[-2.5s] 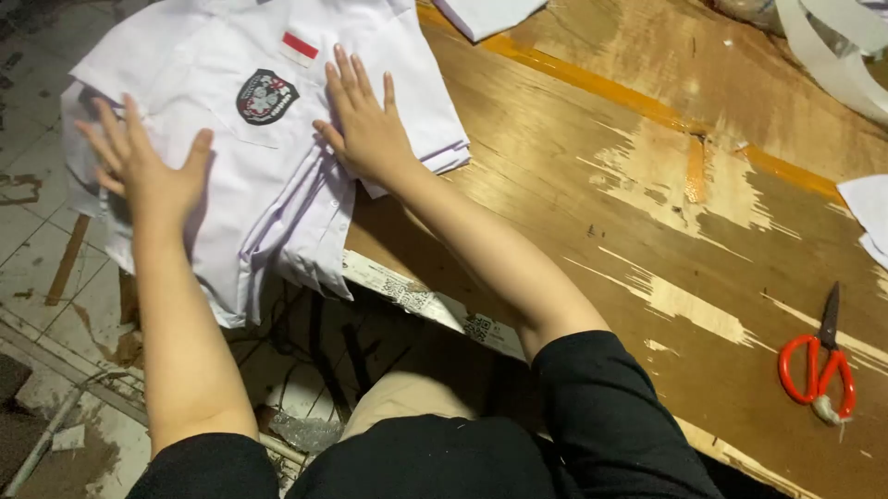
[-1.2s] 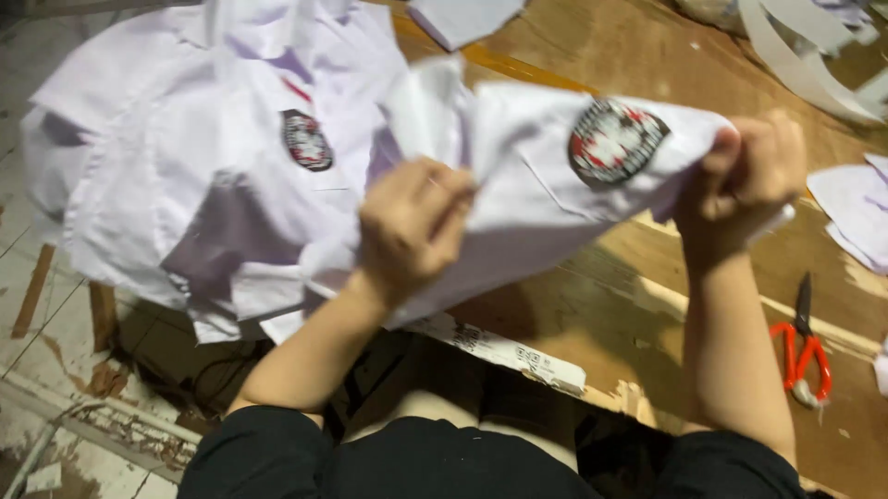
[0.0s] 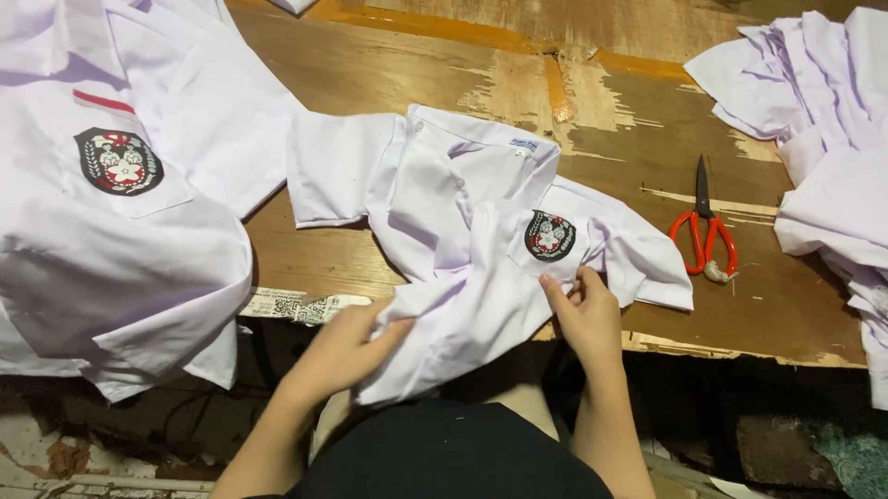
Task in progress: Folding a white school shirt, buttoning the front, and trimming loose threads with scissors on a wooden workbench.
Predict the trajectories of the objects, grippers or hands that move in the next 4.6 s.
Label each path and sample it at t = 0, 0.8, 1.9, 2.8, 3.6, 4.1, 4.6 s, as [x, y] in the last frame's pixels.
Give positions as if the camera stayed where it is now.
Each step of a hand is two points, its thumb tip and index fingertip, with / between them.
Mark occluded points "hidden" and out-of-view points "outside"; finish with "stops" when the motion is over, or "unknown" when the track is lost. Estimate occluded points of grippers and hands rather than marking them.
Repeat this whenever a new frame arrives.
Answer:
white school shirt with badge: [479, 249] [505, 255] [470, 245] [479, 206] [457, 211] stops
left hand: [406, 331]/[406, 324] [371, 185]/[338, 150] [326, 165]/[308, 148] [331, 40]/[321, 47] [310, 239]/[270, 215] [241, 218]/[235, 219] [457, 315]/[459, 274]
right hand: [546, 281]/[565, 285] [598, 308]/[609, 307] [658, 256]/[666, 255] [680, 166]/[688, 155] [523, 410]/[544, 322] [660, 336]/[656, 346] [553, 362]/[553, 317]

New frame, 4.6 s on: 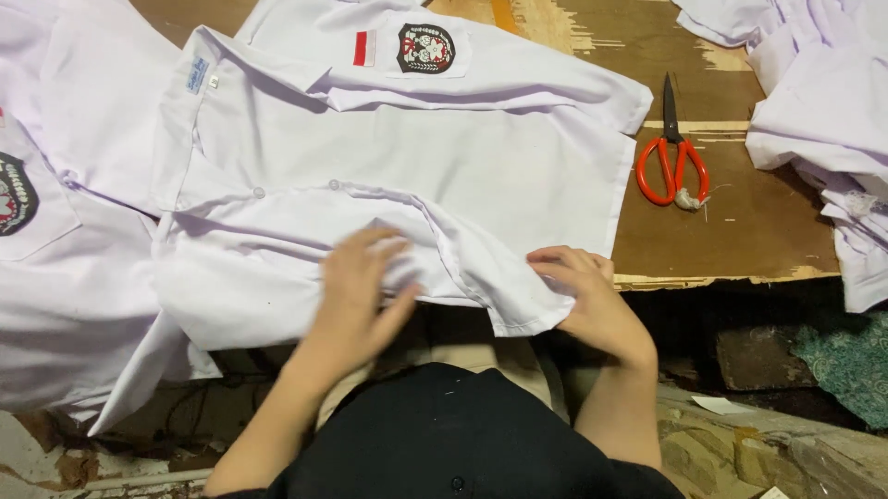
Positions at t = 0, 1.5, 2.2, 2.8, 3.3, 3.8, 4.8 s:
loose white thread: hidden hidden hidden hidden hidden [589, 258] [631, 240]
left hand: [416, 289]/[410, 246] [486, 300]/[508, 231] [438, 231]/[449, 240] [417, 230]/[422, 241] [496, 326]/[496, 311] [503, 335]/[465, 346] [484, 320]/[503, 317]
right hand: [526, 319]/[522, 273] [578, 240]/[569, 215] [489, 258]/[506, 231] [523, 228]/[523, 231] [638, 241]/[639, 203] [585, 259]/[588, 257] [663, 234]/[664, 233]

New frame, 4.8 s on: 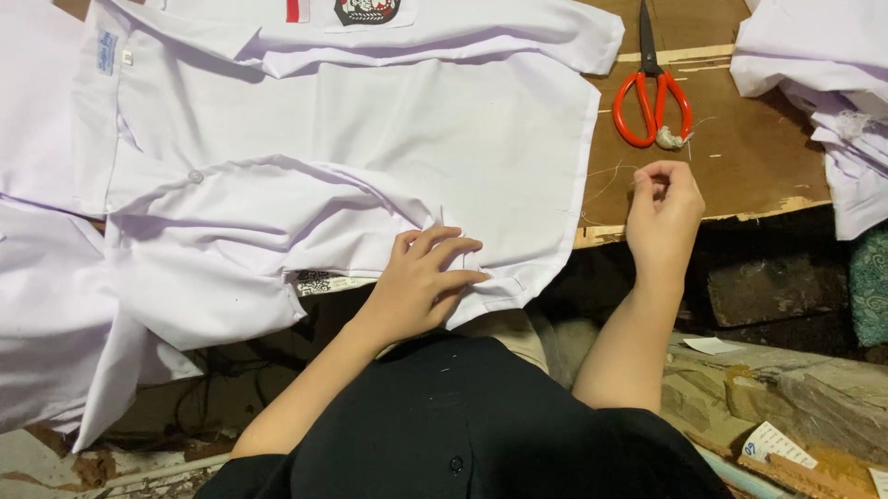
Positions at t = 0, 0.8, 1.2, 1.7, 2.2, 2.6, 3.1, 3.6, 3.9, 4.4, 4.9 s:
white school shirt with badge: [347, 139] [347, 142] [350, 143] [361, 151] [363, 158] [378, 151] [367, 149] [360, 156] [366, 158] [378, 165] [372, 166]
loose white thread: [610, 187] [690, 161] [671, 181] stops
left hand: [461, 288]/[481, 283] [182, 256]/[131, 226] [157, 257]/[110, 256] [129, 290]/[115, 282] [143, 271]/[122, 189] [153, 119]/[125, 132] [175, 249]/[159, 276] [108, 282]/[126, 278] [151, 272]/[151, 293] [162, 322]/[170, 337] [145, 247]/[149, 235]
right hand: [644, 177]/[644, 176] [688, 172]/[728, 128] [506, 283]/[485, 272] [599, 207]/[614, 248] [594, 231]/[562, 204] [586, 158]/[610, 187] [596, 247]/[597, 261] [625, 290]/[619, 283] [605, 275]/[604, 281] [655, 229]/[655, 224] [664, 138]/[654, 141]

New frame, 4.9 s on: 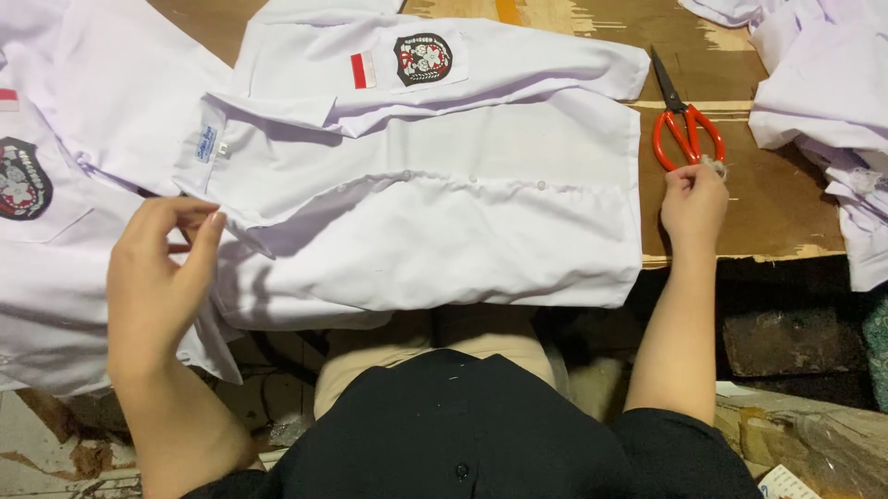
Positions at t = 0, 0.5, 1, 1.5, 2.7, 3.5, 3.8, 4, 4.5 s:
white school shirt with badge: [416, 173] [423, 166] [416, 153] [415, 165] [415, 162] [405, 146] [408, 152] [408, 153] [398, 161]
left hand: [215, 220]/[218, 212] [299, 131]/[324, 105] [215, 112]/[255, 97] [262, 16]/[225, 35] [233, 20]/[216, 34] [264, 160]/[272, 117] [229, 108]/[241, 106] [219, 123]/[227, 126] [409, 158]/[407, 113]
right hand: [681, 178]/[672, 181] [586, 101]/[582, 86] [609, 67]/[612, 72] [633, 60]/[658, 92] [600, 42]/[609, 31] [593, 122]/[609, 99] [622, 127]/[637, 99] [608, 151]/[622, 119] [448, 78]/[442, 65]

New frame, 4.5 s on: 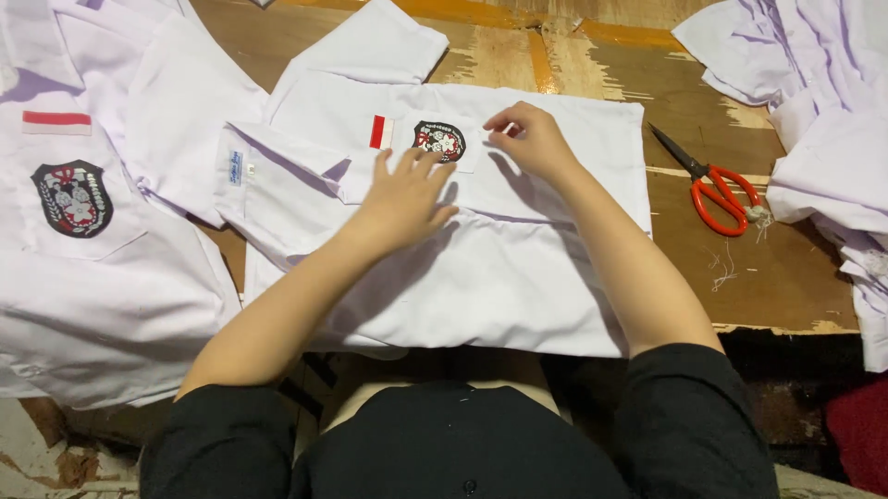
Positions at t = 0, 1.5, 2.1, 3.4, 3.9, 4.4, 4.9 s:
left hand: [451, 209]/[453, 167] [363, 218]/[326, 194] [342, 205]/[358, 164] [313, 294]/[296, 281] [368, 293]/[343, 264] [250, 289]/[238, 258] [267, 190]/[226, 191]
right hand: [492, 137]/[487, 124] [514, 271]/[511, 259] [384, 267]/[385, 218] [661, 305]/[699, 292] [592, 274]/[605, 244] [673, 268]/[703, 269] [634, 204]/[659, 215]

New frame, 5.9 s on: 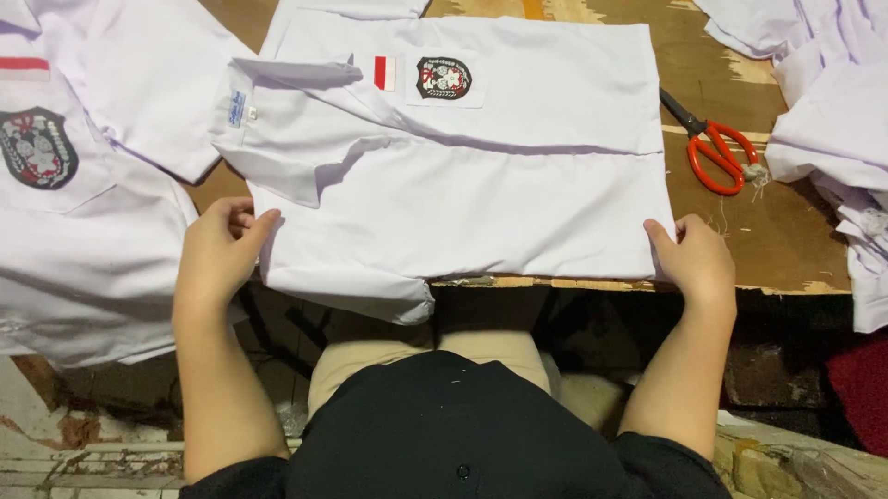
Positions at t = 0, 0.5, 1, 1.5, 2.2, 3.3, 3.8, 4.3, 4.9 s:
left hand: [271, 213]/[258, 210] [311, 220]/[292, 194] [360, 251]/[346, 214] [381, 274]/[373, 241] [478, 326]/[501, 306] [384, 287]/[389, 278] [280, 245]/[293, 232] [273, 247]/[262, 219] [280, 210]/[258, 151]
right hand: [651, 222]/[671, 243] [580, 213]/[608, 189] [634, 234]/[664, 217] [464, 234]/[463, 225] [661, 229]/[667, 212] [607, 230]/[627, 207] [640, 245]/[657, 228] [672, 264]/[683, 275] [620, 215]/[634, 201]

